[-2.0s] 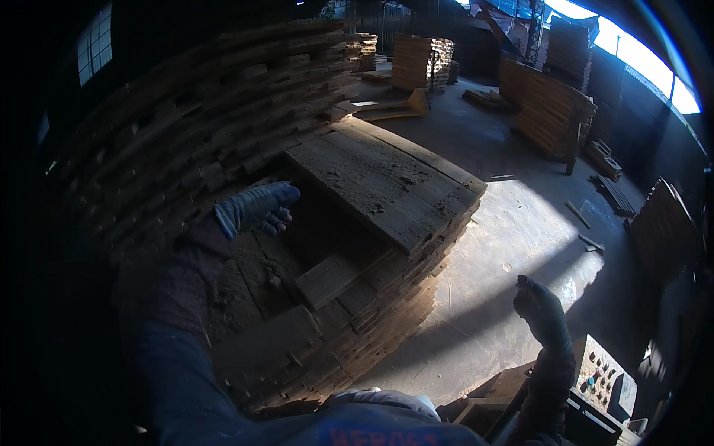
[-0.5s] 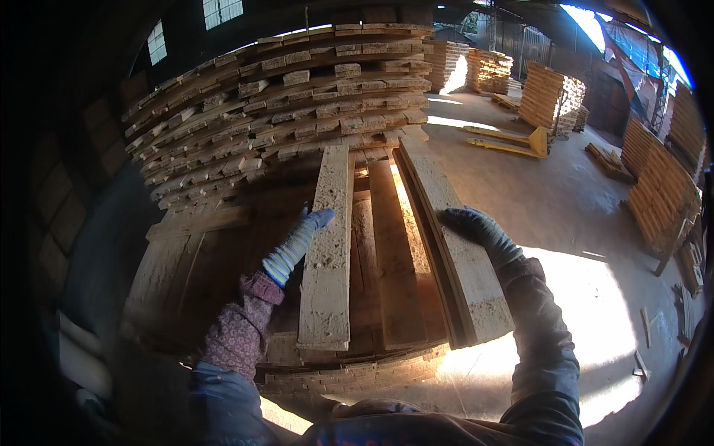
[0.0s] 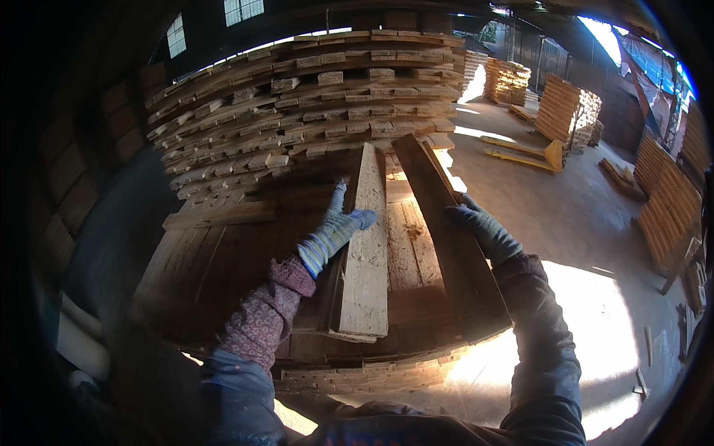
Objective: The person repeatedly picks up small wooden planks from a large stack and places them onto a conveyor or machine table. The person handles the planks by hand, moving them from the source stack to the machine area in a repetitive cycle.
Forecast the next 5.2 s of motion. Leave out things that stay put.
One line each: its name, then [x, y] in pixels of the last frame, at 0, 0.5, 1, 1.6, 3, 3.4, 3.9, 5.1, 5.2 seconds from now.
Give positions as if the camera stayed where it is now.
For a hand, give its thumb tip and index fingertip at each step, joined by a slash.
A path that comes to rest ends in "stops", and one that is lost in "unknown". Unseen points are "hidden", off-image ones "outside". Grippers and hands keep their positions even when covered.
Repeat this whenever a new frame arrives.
small bundle of wooden planks: [402, 236] [415, 249] [515, 393] hidden hidden hidden hidden outside outside
bunch of short wooden spacer planks: hidden hidden hidden hidden [349, 192] [357, 217] [360, 252] [385, 319] [398, 367]
left hand: [377, 216]/[352, 185] [391, 234]/[401, 233] [483, 394]/[532, 349] outside [188, 337]/[198, 308] [199, 238]/[204, 207] [215, 227]/[228, 195] [256, 239]/[281, 226] [215, 224]/[234, 208]
right hand: [451, 210]/[443, 196] [424, 235]/[421, 236] [483, 411]/[540, 404] outside [388, 207]/[375, 175] [394, 243]/[382, 213] [385, 292]/[402, 241] [391, 269]/[449, 267] [404, 331]/[473, 326]

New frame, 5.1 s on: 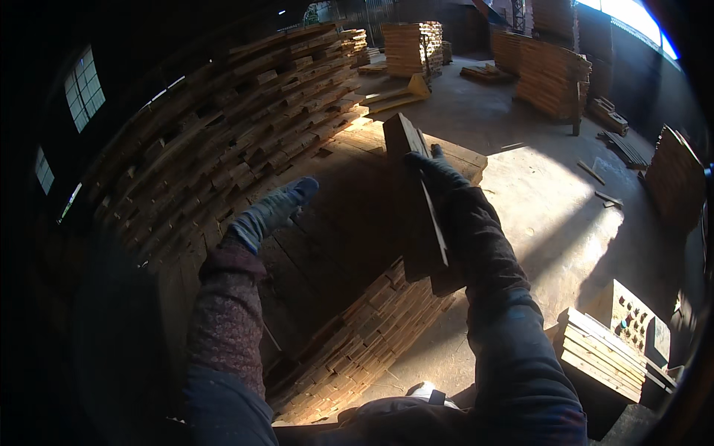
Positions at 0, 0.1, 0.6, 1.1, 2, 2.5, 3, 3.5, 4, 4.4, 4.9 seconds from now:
bunch of short wooden spacer planks: [422, 201] [460, 210] [583, 435] [590, 392] hidden hidden hidden hidden hidden hidden hidden
large bundle of wooden planks: [324, 240] [324, 240] [324, 240] [324, 240] [254, 293] [247, 285] [258, 279] [262, 273] [236, 309] [222, 328] [232, 333]
left hand: [313, 185]/[304, 188] [250, 212]/[246, 205] [198, 267]/[198, 265] [168, 326]/[177, 325] [171, 338]/[180, 336] [186, 310]/[194, 309] [185, 302]/[195, 294] [196, 299]/[209, 290] [181, 329]/[175, 313] [209, 326]/[181, 315] [187, 339]/[184, 328]
right hand: [414, 152]/[434, 147] [455, 164]/[475, 159] [614, 412]/[624, 432] [593, 393]/[614, 409] [378, 270]/[358, 248] [333, 316]/[322, 280] [293, 230]/[294, 227] [280, 235]/[272, 241] [238, 252]/[240, 231] [208, 295]/[215, 262] [212, 315]/[220, 275]

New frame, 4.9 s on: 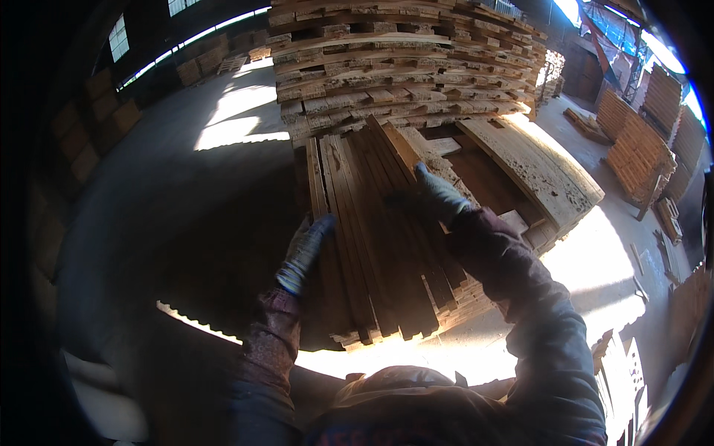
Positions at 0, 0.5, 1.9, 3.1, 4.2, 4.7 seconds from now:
large bundle of wooden planks: [374, 234] [365, 237] [372, 242] [357, 233] [357, 227] [368, 213]
left hand: [331, 219]/[308, 210] [314, 225]/[315, 222] [311, 232]/[319, 227] [451, 203]/[440, 194] [475, 203]/[455, 198] [475, 202]/[458, 200]
right hand: [390, 204]/[408, 171] [427, 181]/[445, 172] [438, 224]/[436, 201] [525, 168]/[531, 153] [531, 173]/[535, 168] [546, 164]/[551, 157]

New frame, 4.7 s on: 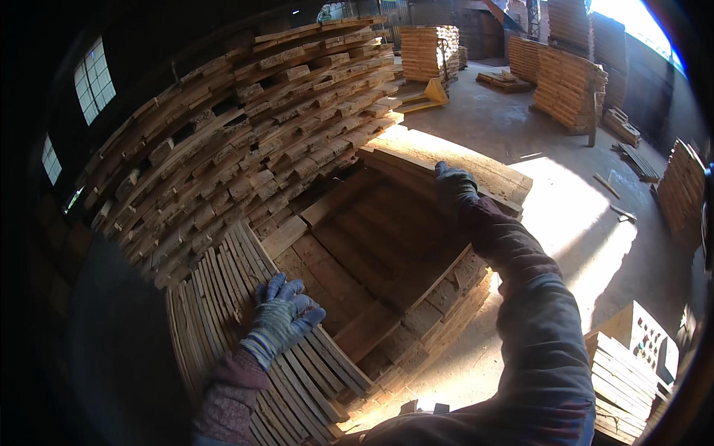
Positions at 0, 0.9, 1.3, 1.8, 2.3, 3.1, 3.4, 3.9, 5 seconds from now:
large bundle of wooden planks: [251, 334] [237, 353] [258, 358] [233, 343] [253, 349] [291, 335] [327, 345] hidden hidden
left hand: [322, 315]/[310, 311] [332, 311]/[317, 304] [247, 296]/[223, 268] [190, 375]/[201, 369] [186, 374]/[196, 366] [175, 352]/[182, 345] [203, 271]/[215, 260] outside [629, 379]/[648, 342]
right hand: [441, 183]/[445, 170] [449, 204]/[456, 181] [324, 288]/[347, 259] [325, 335]/[317, 276] [331, 256]/[332, 250] [332, 274]/[319, 267] [424, 315]/[413, 299] unknown

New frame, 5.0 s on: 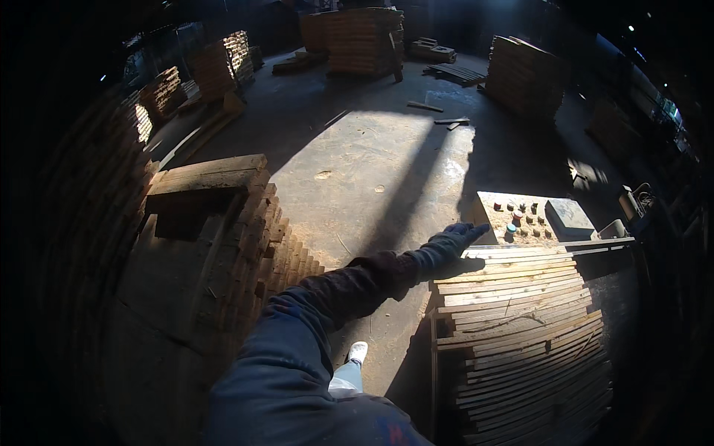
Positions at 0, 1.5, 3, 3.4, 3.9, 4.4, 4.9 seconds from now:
pair of wooden spacer planks: [195, 273] [190, 182] [552, 340] [558, 370] [558, 370] [551, 346] outside
few long wooden planks: [209, 178] [278, 136] outside outside outside outside outside
left hand: [477, 260]/[477, 220] [203, 235]/[184, 208] [544, 327]/[557, 295] outside outside [545, 349]/[523, 332] outside
right hand: [584, 418]/[600, 410] [308, 152]/[319, 129] outside outside outside outside outside

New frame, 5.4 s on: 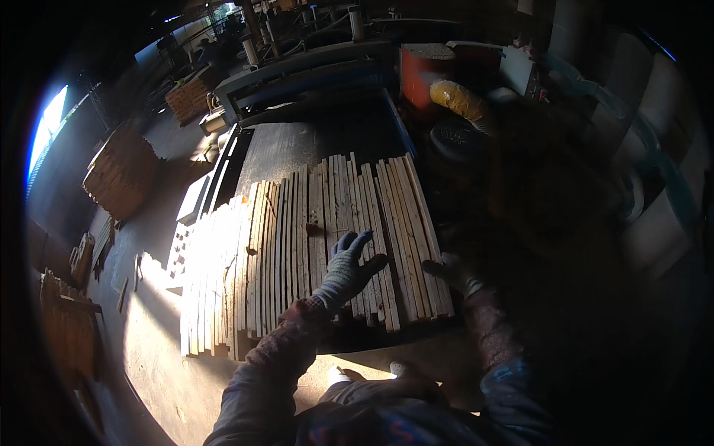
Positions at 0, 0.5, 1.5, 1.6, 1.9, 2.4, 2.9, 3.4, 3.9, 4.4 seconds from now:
few long wooden planks: [422, 236] [348, 125] [348, 125] [348, 125] [348, 125] hidden hidden hidden hidden hidden
narrow wooden spacer planks: hidden hidden hidden hidden hidden hidden hidden hidden [288, 428] [313, 386]
dusty wooden spacer planks: hidden hidden hidden hidden hidden outside outside outside [333, 372] [319, 374]
left hand: [381, 262]/[367, 233] [175, 271]/[174, 278] [164, 310]/[167, 306] [168, 319]/[171, 315] [167, 416]/[159, 408] unknown
right hand: [423, 269]/[433, 258] [458, 251]/[463, 244] [426, 237]/[430, 225] [428, 237]/[429, 225] [367, 249]/[361, 239] [324, 412]/[303, 408] outside outside [340, 391]/[316, 393] [333, 390]/[321, 389]

